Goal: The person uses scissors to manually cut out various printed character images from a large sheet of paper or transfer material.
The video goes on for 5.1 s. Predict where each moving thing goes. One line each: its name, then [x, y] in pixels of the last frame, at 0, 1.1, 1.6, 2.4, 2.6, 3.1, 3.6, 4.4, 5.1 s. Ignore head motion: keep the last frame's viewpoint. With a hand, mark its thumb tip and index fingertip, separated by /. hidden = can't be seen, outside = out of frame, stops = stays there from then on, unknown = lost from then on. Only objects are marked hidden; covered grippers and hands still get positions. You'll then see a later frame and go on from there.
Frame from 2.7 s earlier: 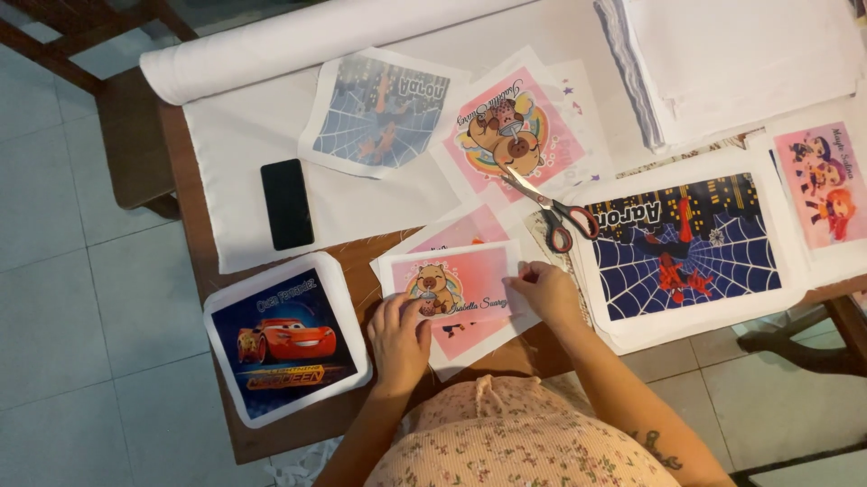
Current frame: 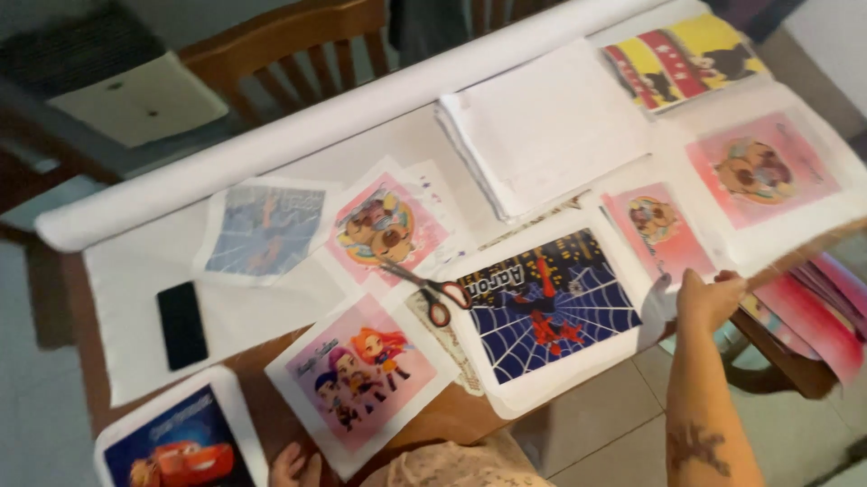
black-handled scissors: [428, 285] [428, 283] [431, 415] outside stops
pink three-girl cartoon print: [363, 375] [353, 389] [346, 394] [342, 393] [343, 391] [343, 392] [343, 393] [343, 397] [344, 401]
small pink capybara print: [660, 235] [638, 256] stops
left hand: [319, 447]/[290, 437] [349, 463]/[351, 463] [351, 470]/[352, 471] [359, 482]/outside [361, 481]/outside [361, 484]/outside [362, 484]/outside outside outside
right hand: [681, 268]/[713, 272] [450, 311]/[466, 294] [453, 459]/[469, 452] outside outside outside outside outside outside

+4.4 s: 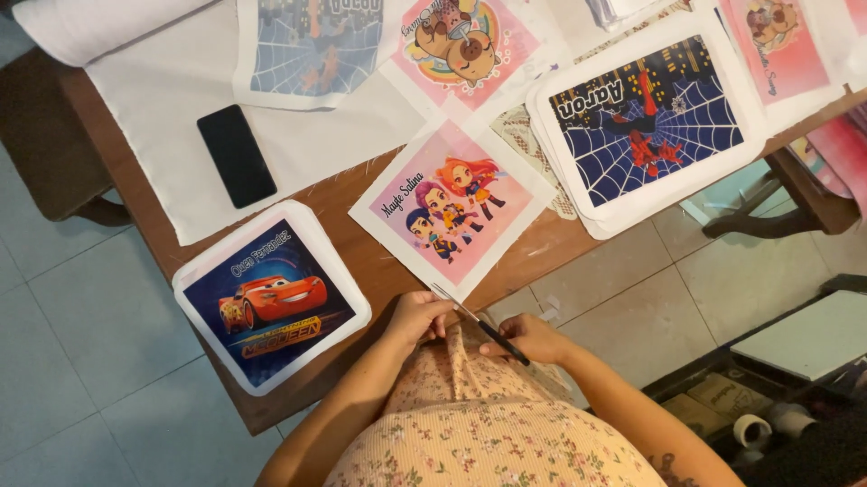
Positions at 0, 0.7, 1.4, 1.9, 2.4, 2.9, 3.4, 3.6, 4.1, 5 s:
black-handled scissors: [481, 323] [476, 321] [464, 314] [458, 310] [449, 304] [442, 298] [435, 294] [432, 293] [425, 286] [415, 278]
left hand: [454, 303]/[447, 312] [454, 307]/[448, 314] [456, 313]/[451, 319] [452, 317]/[451, 320] [450, 317]/[454, 319] [452, 313]/[453, 321] [450, 316]/[451, 326] [451, 321]/[449, 328] [450, 325]/[447, 331] [458, 315]/[455, 327]
right hand: [481, 354]/[506, 354] [475, 350]/[499, 350] [462, 343]/[490, 343] [459, 335]/[478, 336] [458, 330]/[473, 338] [450, 325]/[464, 333] [442, 323]/[458, 329] [442, 318]/[457, 327] [436, 313]/[448, 323] [423, 297]/[439, 305]

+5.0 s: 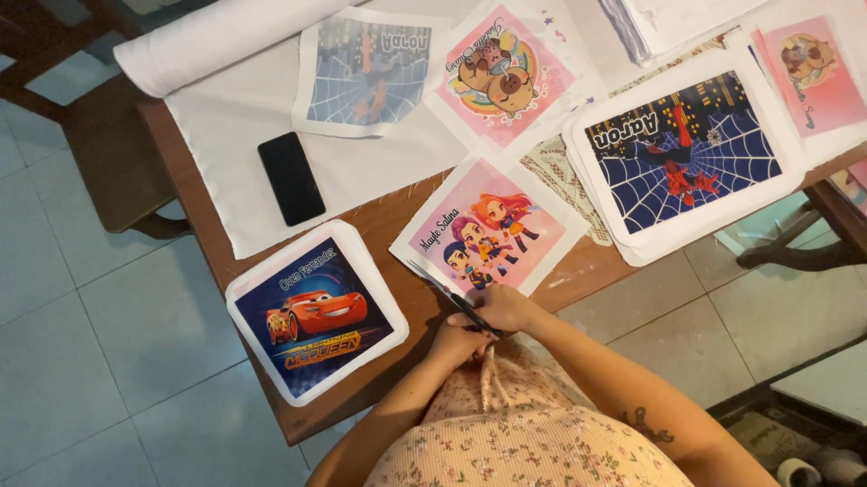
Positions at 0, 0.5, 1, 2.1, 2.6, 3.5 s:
black-handled scissors: [452, 296] [447, 292] [440, 287] [426, 282] [418, 278] [463, 248]
pink three-girl cartoon print: [489, 234] [489, 235] [488, 235] [481, 235] [477, 235] [473, 255]
thin white trimmed strip: hidden hidden hidden [446, 303] [445, 302] [433, 326]
left hand: [492, 335]/[489, 346] [493, 335]/[486, 344] [491, 336]/[486, 350] [495, 336]/[486, 350] [495, 336]/[486, 352] [442, 383]/[441, 388]
right hand: [460, 315]/[475, 323] [447, 317]/[465, 321] [443, 311]/[458, 313] [431, 300]/[443, 305] [429, 295]/[443, 300] [456, 267]/[475, 272]

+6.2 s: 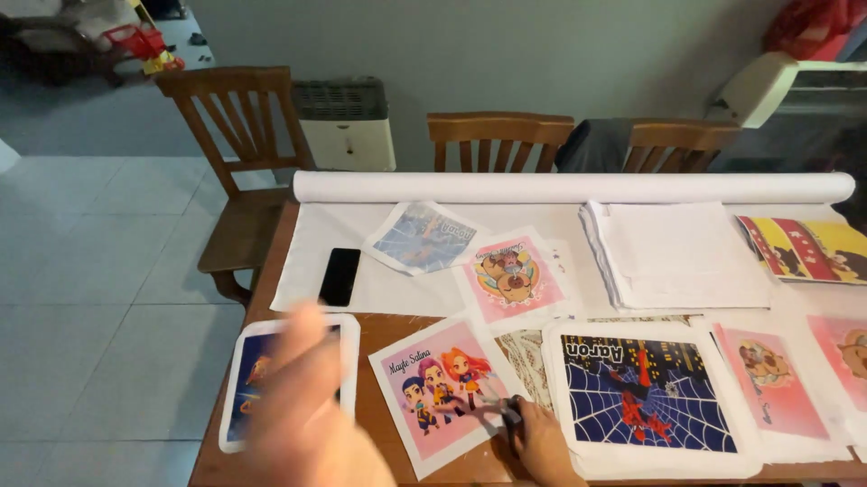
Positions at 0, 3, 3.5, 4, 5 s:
black-handled scissors: [501, 409] hidden hidden outside outside
pink three-girl cartoon print: [448, 390] [449, 401] [449, 401] [452, 401] [454, 407]
left hand: [502, 408]/[391, 321] outside outside outside outside

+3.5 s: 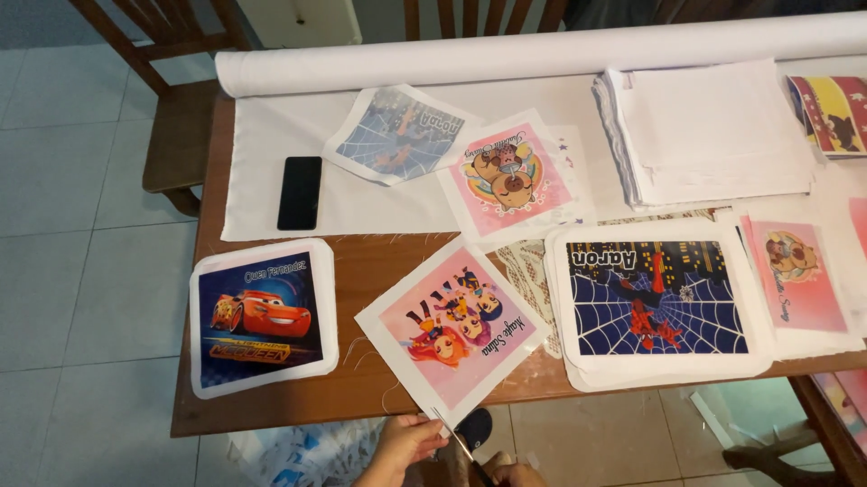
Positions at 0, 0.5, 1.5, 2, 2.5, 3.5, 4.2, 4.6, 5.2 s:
black-handled scissors: hidden [475, 461] [478, 458] [476, 458] [474, 455] [471, 453] [464, 447] [459, 443] [452, 439]
pink three-girl cartoon print: [452, 330] [455, 330] [459, 337] [459, 338] [461, 341] stops
left hand: [442, 418]/[441, 424] [447, 420]/[445, 426] [456, 434]/[453, 434] [457, 438]/[458, 437] [462, 444]/[464, 443] [444, 430]/[445, 435] [448, 433]/[446, 441] stops

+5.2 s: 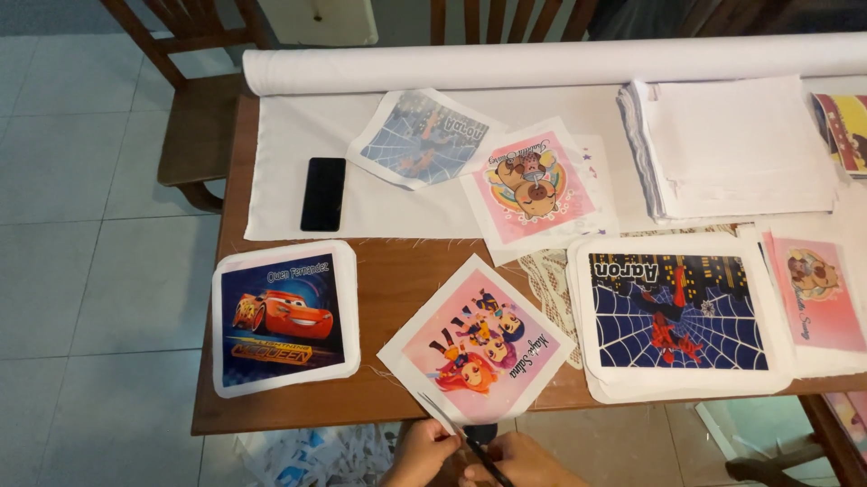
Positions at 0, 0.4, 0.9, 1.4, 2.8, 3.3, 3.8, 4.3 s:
black-handled scissors: [469, 441] [464, 437] [457, 431] [454, 426] [436, 413] [431, 407] [425, 404] [418, 400]
right hand: [457, 465]/[478, 480] [460, 464]/[474, 468] [453, 460]/[481, 466] [449, 455]/[469, 460] [431, 440]/[449, 433] [425, 435]/[451, 430] [420, 431]/[446, 432] [410, 424]/[444, 434]

